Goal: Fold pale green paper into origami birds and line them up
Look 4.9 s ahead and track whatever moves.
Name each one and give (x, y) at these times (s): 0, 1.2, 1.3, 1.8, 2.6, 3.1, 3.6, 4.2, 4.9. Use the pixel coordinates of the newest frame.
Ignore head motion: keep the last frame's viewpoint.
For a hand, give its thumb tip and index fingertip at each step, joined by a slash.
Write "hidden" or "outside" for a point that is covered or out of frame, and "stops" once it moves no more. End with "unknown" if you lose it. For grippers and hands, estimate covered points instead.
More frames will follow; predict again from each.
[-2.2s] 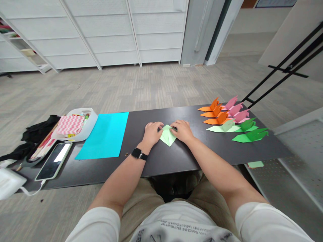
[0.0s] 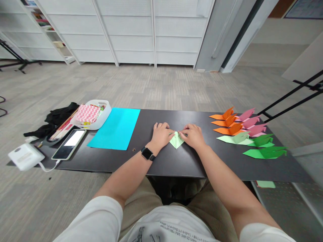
right hand: (180, 133)/(179, 133) (181, 130)/(181, 129) (181, 130)/(180, 130) (181, 129)/(182, 132) (183, 134)/(180, 132) (184, 132)/(180, 130) (189, 134)/(182, 133) (184, 132)/(182, 133) (182, 134)/(178, 131)

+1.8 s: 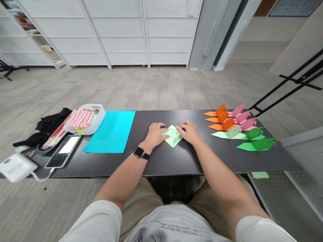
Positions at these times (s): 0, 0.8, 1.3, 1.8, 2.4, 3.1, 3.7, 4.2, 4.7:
left hand: (169, 136)/(169, 131) (168, 130)/(165, 132) (168, 136)/(174, 137) (170, 137)/(170, 138) (168, 129)/(167, 131) (167, 132)/(168, 133) (166, 131)/(166, 130) (169, 128)/(167, 130) (169, 131)/(170, 132)
right hand: (176, 128)/(178, 131) (179, 133)/(176, 131) (179, 130)/(176, 129) (184, 132)/(177, 131) (180, 131)/(178, 132) stops

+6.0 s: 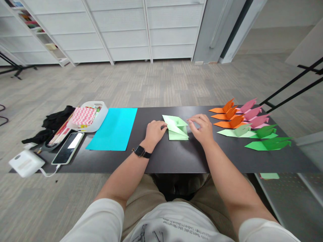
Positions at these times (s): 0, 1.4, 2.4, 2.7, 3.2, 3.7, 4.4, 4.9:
left hand: (166, 127)/(167, 127) (174, 135)/(177, 133) (173, 135)/(177, 133) (172, 136)/(173, 131) (162, 132)/(162, 128) (152, 121)/(152, 119) (166, 130)/(167, 131) (169, 133)/(172, 132)
right hand: (190, 121)/(187, 122) (186, 132)/(182, 132) (181, 132)/(177, 129) (180, 132)/(176, 131) (180, 132)/(176, 131) (180, 133)/(176, 131) (180, 131)/(177, 131) (181, 128)/(177, 129)

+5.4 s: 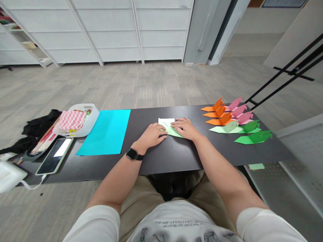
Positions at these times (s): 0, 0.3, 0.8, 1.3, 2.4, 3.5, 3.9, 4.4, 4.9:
right hand: (176, 128)/(170, 128) (181, 123)/(176, 123) (177, 131)/(173, 129) (181, 130)/(176, 129) (184, 126)/(181, 121) (175, 130)/(172, 129) (183, 126)/(179, 126) (180, 129)/(180, 128) (180, 128)/(180, 127)

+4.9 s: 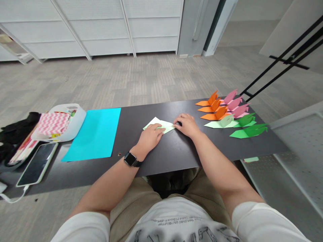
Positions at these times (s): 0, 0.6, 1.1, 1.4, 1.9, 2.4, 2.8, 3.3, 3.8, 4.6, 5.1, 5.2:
left hand: (162, 134)/(165, 130) (162, 133)/(165, 131) (162, 133)/(165, 131) (162, 133)/(165, 131) (162, 133)/(165, 131) (162, 133)/(165, 131) (162, 133)/(165, 131) (162, 133)/(163, 129) (161, 134)/(162, 133) (158, 145)/(160, 132) (150, 139)/(153, 131) (150, 136)/(153, 131)
right hand: (174, 125)/(174, 125) (172, 137)/(169, 132) (179, 132)/(176, 129) (178, 133)/(176, 129) (185, 129)/(182, 127) (181, 131)/(178, 129) (178, 129)/(176, 124) (169, 130)/(167, 126) (170, 129)/(167, 127) stops

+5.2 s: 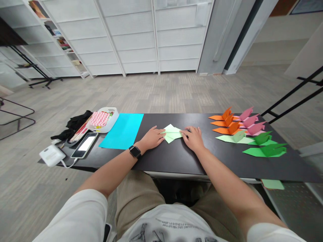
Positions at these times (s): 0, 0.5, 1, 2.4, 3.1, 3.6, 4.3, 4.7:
pale green folded paper: (172, 133) (171, 133) (175, 133) (178, 127) stops
left hand: (164, 139)/(167, 135) (164, 138)/(167, 135) (167, 134)/(170, 134) (175, 136)/(174, 136) (175, 137)/(176, 137) (177, 137)/(178, 136) (178, 139)/(178, 137) (177, 139)/(179, 131)
right hand: (183, 134)/(180, 132) (180, 137)/(178, 138) (187, 131)/(185, 130) (183, 135)/(181, 134) (183, 131)/(184, 132) (183, 130)/(183, 130) (184, 129)/(184, 126) (178, 137)/(181, 124)

